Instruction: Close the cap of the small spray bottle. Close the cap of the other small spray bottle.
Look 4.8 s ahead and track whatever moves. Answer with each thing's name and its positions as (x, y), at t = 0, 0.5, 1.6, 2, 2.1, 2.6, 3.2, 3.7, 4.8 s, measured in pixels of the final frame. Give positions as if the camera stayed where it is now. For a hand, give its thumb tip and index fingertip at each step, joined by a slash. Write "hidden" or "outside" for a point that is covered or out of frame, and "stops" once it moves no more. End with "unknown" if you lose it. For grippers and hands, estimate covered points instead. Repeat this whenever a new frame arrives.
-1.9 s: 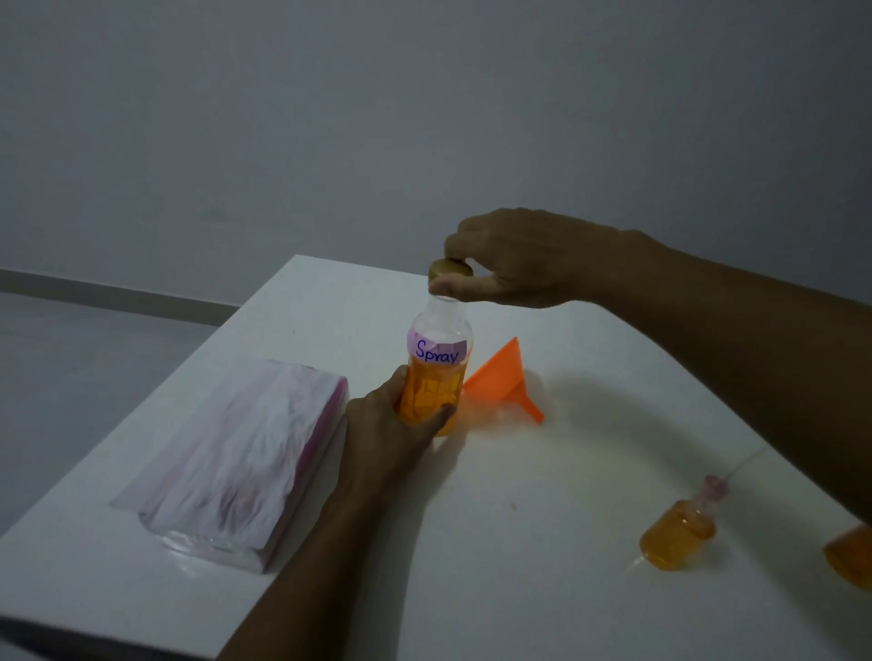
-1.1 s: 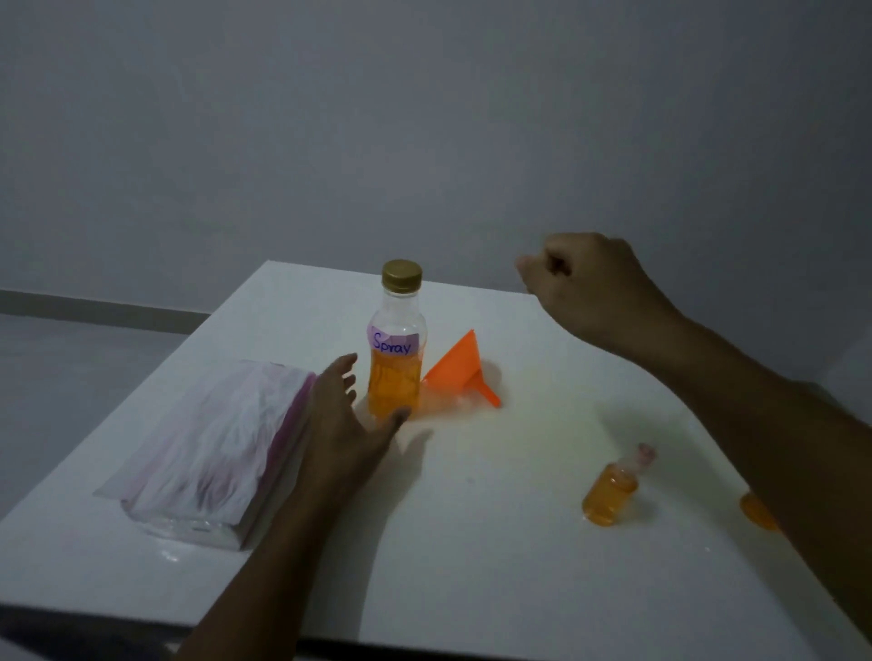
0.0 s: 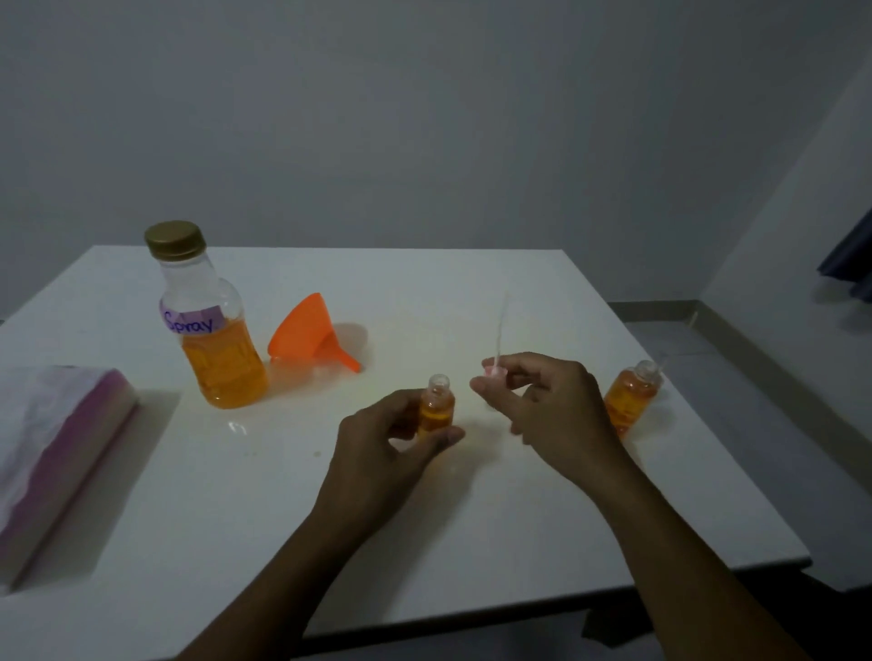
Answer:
short small clear spray bottle: (436, 410) (386, 404) (406, 430) (397, 432) (395, 431) (411, 433) (332, 413) hidden (335, 419)
pink spray nozzle with tube: (496, 375) (513, 383) (452, 403) (447, 403) (442, 405) (453, 418) (327, 381) hidden (329, 380)
taller small clear spray bottle: (631, 398) (631, 398) (631, 398) (631, 398) (631, 398) (631, 398) (631, 398) (631, 398) (514, 433)
pale pink spray nozzle with tube: hidden hidden hidden hidden hidden hidden hidden (662, 387) (600, 380)
clear nozzle cover: hidden (530, 386) (464, 396) (458, 397) (457, 398) (394, 385) (324, 371) hidden (326, 368)
left hand: (456, 427)/(440, 393) (413, 421)/(390, 377) (435, 449)/(421, 399) (425, 450)/(414, 398) (426, 450)/(414, 398) (415, 464)/(409, 419) (355, 423)/(337, 402) (440, 423)/(420, 363) (545, 462)/(530, 406)
right hand: (485, 375)/(490, 360) (491, 403)/(498, 369) (434, 419)/(445, 391) (427, 411)/(449, 406) (422, 416)/(441, 389) (416, 412)/(455, 435) (461, 456)/(462, 431) (574, 488)/(573, 490) (591, 382)/(590, 375)

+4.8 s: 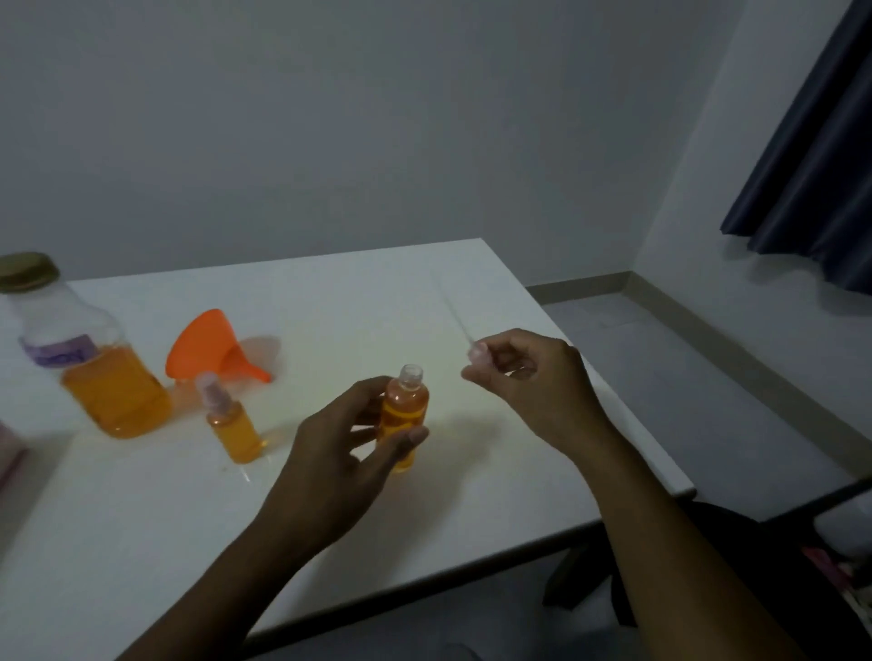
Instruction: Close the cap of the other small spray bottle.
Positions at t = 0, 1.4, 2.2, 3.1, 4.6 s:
taller small clear spray bottle: (402, 418) (314, 461) (314, 462) (318, 466) (304, 451)
pale pink spray nozzle with tube: (481, 356) (370, 418) (359, 425) (365, 422) (304, 395)
clear nozzle cover: hidden hidden (379, 413) (385, 411) (423, 346)
left hand: (416, 440)/(404, 390) (336, 481)/(326, 419) (333, 483)/(328, 421) (342, 485)/(335, 420) (341, 425)/(302, 355)
right hand: (472, 359)/(474, 352) (331, 429)/(376, 427) (347, 454)/(358, 404) (346, 439)/(349, 421) (420, 344)/(421, 330)

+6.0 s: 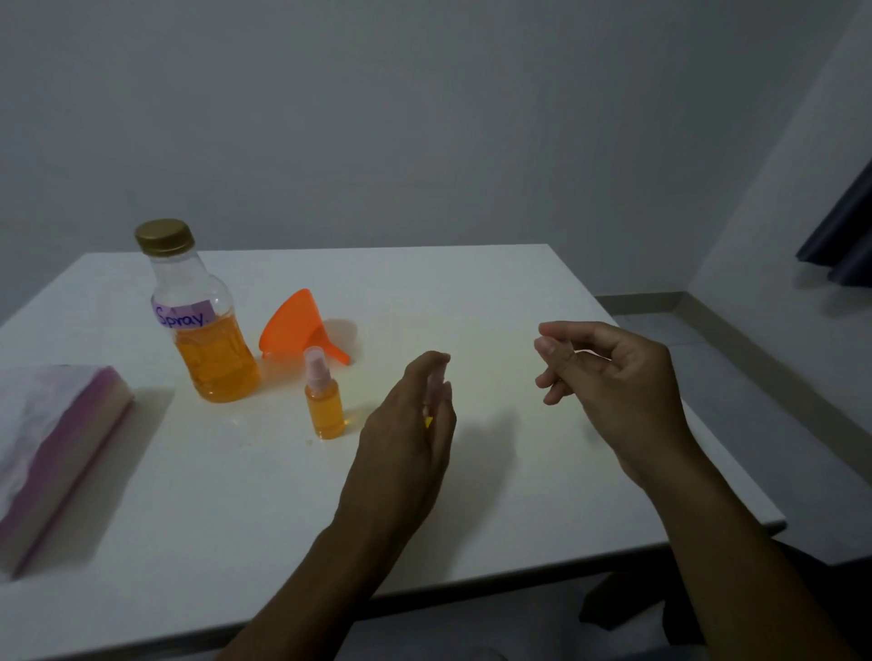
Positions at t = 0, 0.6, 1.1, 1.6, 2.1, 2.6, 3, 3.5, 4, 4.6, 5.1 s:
short small clear spray bottle: (326, 409) (326, 409) (326, 409) (326, 409) (326, 409) (326, 409) (326, 409) (354, 399) (390, 399) (412, 406) (388, 405)
pink spray nozzle with tube: (316, 369) (316, 369) (316, 369) (316, 369) (316, 369) (316, 369) (316, 369) (352, 374) (392, 356) (400, 349) (395, 371)
taller small clear spray bottle: (429, 420) (420, 428) (423, 430) (395, 428) (172, 412) (161, 411) stops
pale pink spray nozzle with tube: (436, 386) (427, 394) (441, 393) (436, 402) (156, 348) (135, 358) (138, 365) stops
clear nozzle cover: (548, 342) (551, 340) (479, 369) (450, 396) (153, 334) (131, 344) (129, 352) stops
clear nozzle cover: (313, 357) (313, 357) (313, 357) (313, 357) (313, 357) (313, 357) (313, 357) (354, 357) (467, 299) (521, 334) (521, 330)
left hand: (454, 393)/(449, 356) (447, 393)/(435, 364) (459, 446)/(442, 408) (439, 445)/(426, 387) (193, 376)/(163, 344) (185, 381)/(132, 353) (275, 400)/(234, 329) (361, 408)/(363, 365) (402, 402)/(396, 352) (422, 389)/(387, 310) (410, 384)/(406, 341)
right hand: (547, 340)/(547, 331) (549, 340)/(547, 328) (476, 383)/(465, 348) (446, 403)/(441, 373) (418, 409)/(402, 394) (358, 397)/(351, 382) (303, 358)/(313, 334) (347, 353)/(343, 351) (476, 307)/(472, 296) (525, 333)/(520, 324) (528, 328)/(526, 319)

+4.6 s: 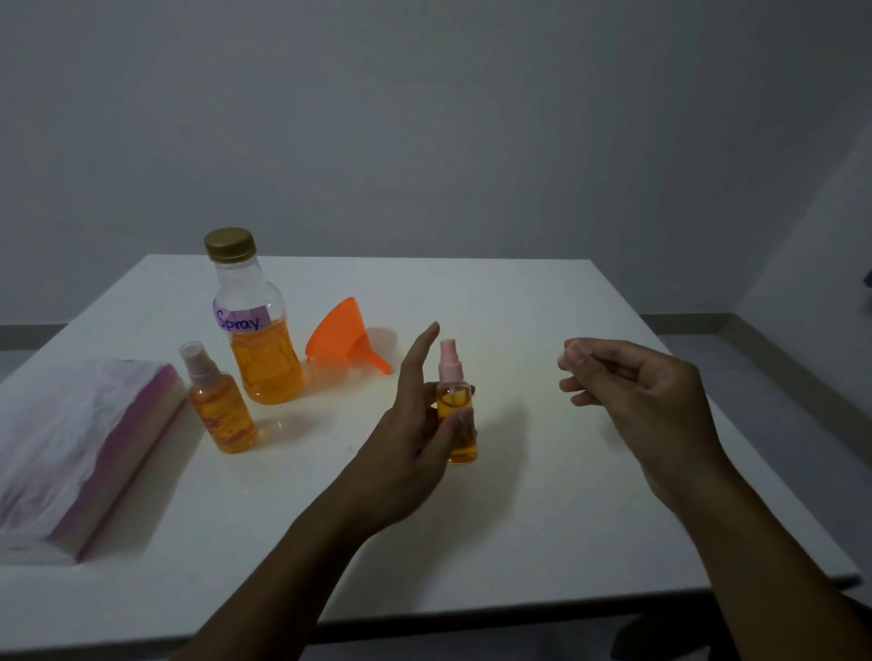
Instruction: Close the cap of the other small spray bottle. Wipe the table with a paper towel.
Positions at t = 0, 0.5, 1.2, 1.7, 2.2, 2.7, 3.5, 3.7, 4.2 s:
short small clear spray bottle: (458, 421) (432, 419) (440, 435) (439, 426) (342, 438) (195, 474) (204, 470) stops
pink spray nozzle with tube: (450, 364) (442, 385) (462, 401) (450, 398) (344, 401) (174, 441) (181, 431) stops
clear nozzle cover: (572, 354) (574, 351) (515, 361) (462, 385) (352, 382) (176, 427) (174, 419) stops
white paper towel: (61, 439) (61, 439) (61, 439) (61, 439) (61, 439) (61, 439) (74, 426) (69, 427) (139, 523)
left hand: (470, 406)/(439, 324) (457, 399)/(454, 355) (473, 433)/(460, 407) (467, 441)/(452, 418) (352, 441)/(347, 420) (223, 472)/(180, 438) (85, 497)/(55, 480) (28, 487)/(32, 470) (51, 485)/(88, 468)
right hand: (577, 354)/(572, 344) (581, 349)/(579, 339) (514, 366)/(513, 337) (470, 392)/(464, 362) (442, 425)/(423, 395) (342, 583)/(324, 535) (343, 583)/(324, 540) (346, 580)/(323, 541) (320, 550)/(308, 493)

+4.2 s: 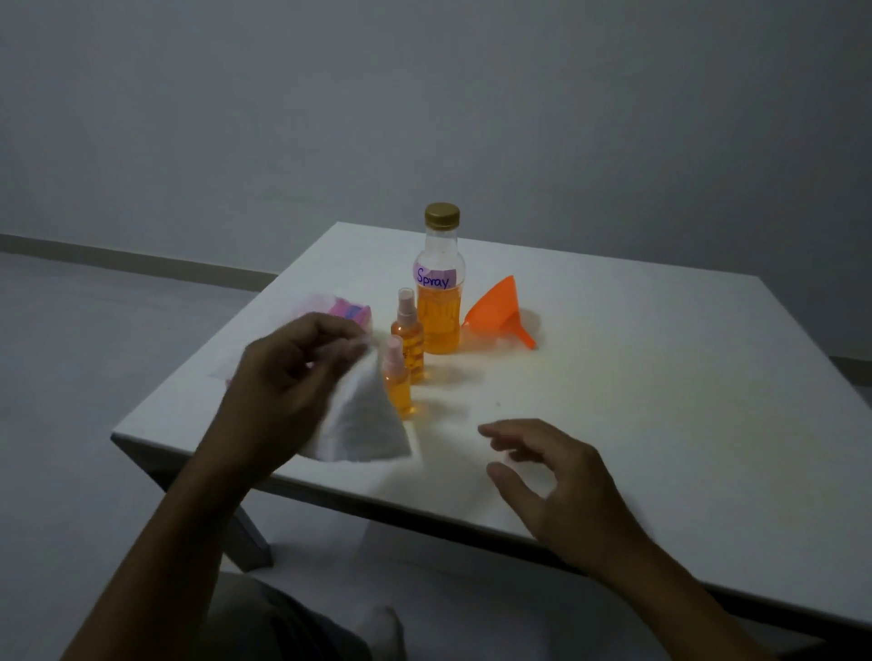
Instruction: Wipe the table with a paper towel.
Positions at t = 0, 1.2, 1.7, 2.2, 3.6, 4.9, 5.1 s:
white paper towel: (357, 413) (601, 453) (680, 422) (749, 395) hidden (843, 407) (691, 354)
left hand: (367, 355)/(378, 353) (459, 442)/(453, 396) (481, 420)/(474, 380) (514, 413)/(511, 374) stops
right hand: (491, 465)/(485, 420) (494, 416)/(480, 380) (548, 407)/(549, 382) (751, 412)/(757, 395) (592, 424)/(578, 368) (810, 431)/(812, 398) (662, 383)/(670, 354)

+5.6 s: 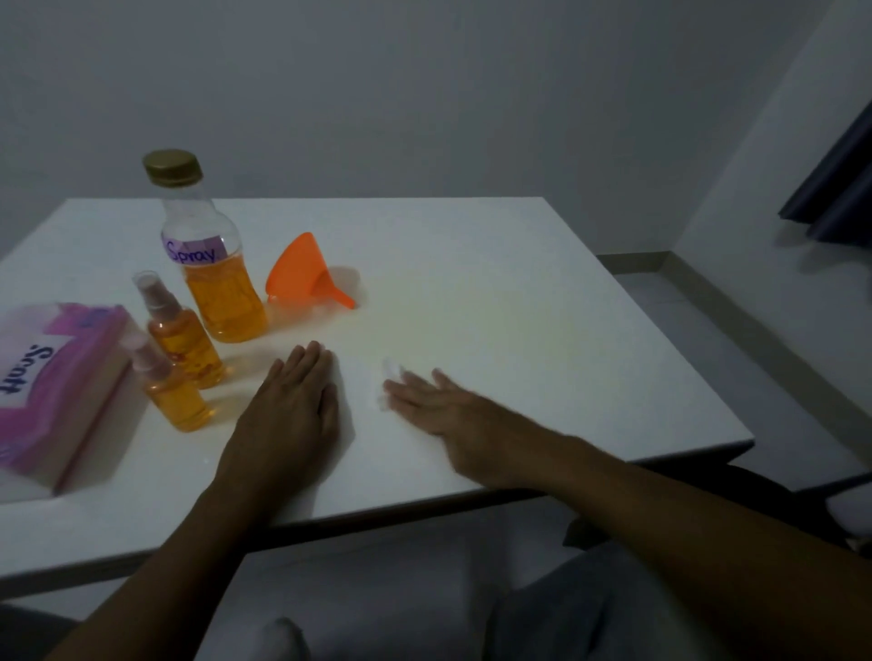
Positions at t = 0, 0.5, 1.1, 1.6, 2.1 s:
white paper towel: (391, 382) (432, 356) (449, 334) (535, 274) (498, 353)
left hand: (332, 385)/(326, 346) (331, 386)/(327, 348) (331, 386)/(327, 349) (333, 384)/(331, 344) (385, 394)/(395, 348)
right hand: (478, 414)/(414, 377) (470, 418)/(425, 359) (487, 395)/(448, 340) (517, 307)/(516, 271) (555, 403)/(501, 349)

